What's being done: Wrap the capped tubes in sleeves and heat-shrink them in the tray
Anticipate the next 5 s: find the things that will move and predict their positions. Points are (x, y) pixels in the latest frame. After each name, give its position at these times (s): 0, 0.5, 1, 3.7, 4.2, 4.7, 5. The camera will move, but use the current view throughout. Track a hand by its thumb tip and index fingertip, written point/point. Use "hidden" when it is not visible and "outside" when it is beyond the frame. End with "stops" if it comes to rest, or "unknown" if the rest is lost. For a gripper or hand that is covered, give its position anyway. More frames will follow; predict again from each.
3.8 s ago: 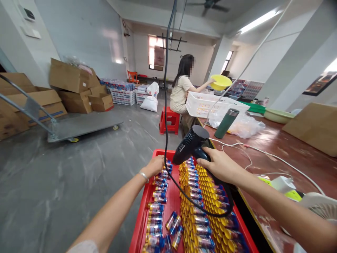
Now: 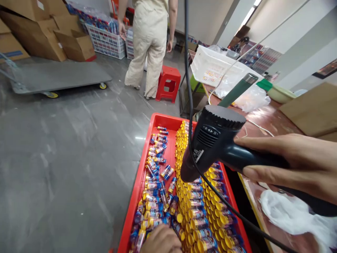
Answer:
black heat gun: hidden hidden (253, 161) outside outside outside outside
bunch of yellow-capped tubes in blue sleeves: (155, 200) (156, 205) (156, 205) (156, 205) (156, 205) (162, 205) (168, 210)

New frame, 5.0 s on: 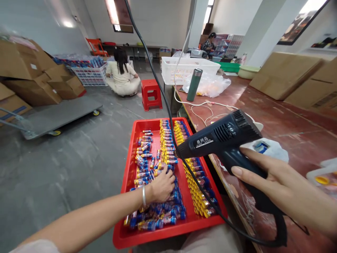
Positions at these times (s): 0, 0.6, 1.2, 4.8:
black heat gun: (224, 138) (199, 158) (164, 145) hidden
bunch of yellow-capped tubes in blue sleeves: (156, 188) (152, 190) (145, 190) (145, 190)
left hand: (173, 193)/(171, 186) (145, 179)/(150, 172) (119, 176)/(122, 172) (123, 167)/(123, 168)
right hand: (234, 166)/(229, 150) (215, 182)/(209, 167) (172, 164)/(173, 149) unknown

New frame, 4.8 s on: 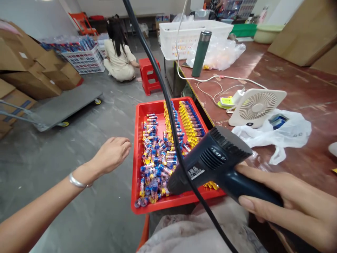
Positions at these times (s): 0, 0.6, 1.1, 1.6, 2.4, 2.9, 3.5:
black heat gun: hidden hidden hidden hidden (231, 145) (224, 142) (229, 126)
bunch of yellow-capped tubes in blue sleeves: (157, 167) (157, 167) (157, 167) (162, 170) (166, 166) (165, 169) hidden
left hand: (130, 149)/(131, 150) (133, 148)/(130, 151) (118, 162)/(115, 165) (163, 189)/(165, 189) (171, 189)/(170, 177) (161, 183)/(164, 172) unknown

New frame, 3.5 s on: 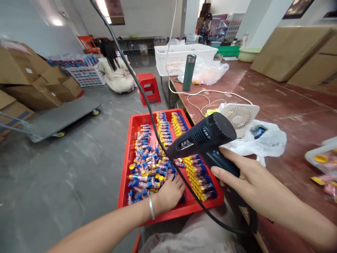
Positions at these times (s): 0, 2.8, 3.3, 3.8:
black heat gun: (204, 138) (206, 163) (219, 139) (216, 149)
right hand: (214, 166)/(211, 152) (227, 187)/(218, 170) (231, 168)/(224, 154) (233, 175)/(222, 159)

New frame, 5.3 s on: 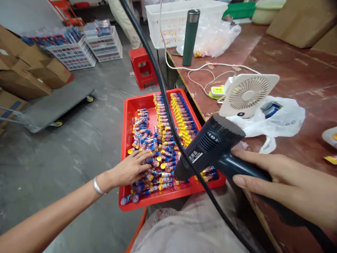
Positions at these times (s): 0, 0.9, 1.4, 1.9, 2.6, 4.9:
black heat gun: (210, 146) (203, 133) hidden hidden (190, 105) (225, 104)
bunch of yellow-capped tubes in blue sleeves: (153, 167) (147, 167) (149, 164) (153, 164) (153, 162) (153, 153)
left hand: (145, 173)/(152, 169) (117, 155)/(122, 149) (155, 137)/(156, 136) (158, 153)/(159, 150) (147, 170)/(153, 161) (158, 133)/(160, 132)
right hand: (234, 172)/(230, 152) (221, 164)/(218, 144) unknown

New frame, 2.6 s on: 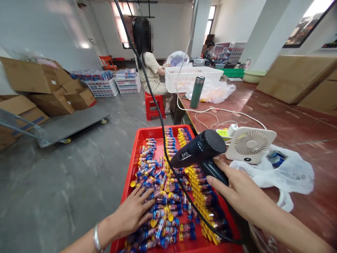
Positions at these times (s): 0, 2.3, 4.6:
black heat gun: (201, 150) (233, 153) (201, 129)
bunch of yellow-capped tubes in blue sleeves: (157, 202) (159, 190) (160, 190)
left hand: (150, 214)/(158, 201) (165, 167)/(167, 166) (173, 229)/(175, 223)
right hand: (211, 174)/(207, 159) (239, 180)/(232, 168) (214, 145)/(208, 143)

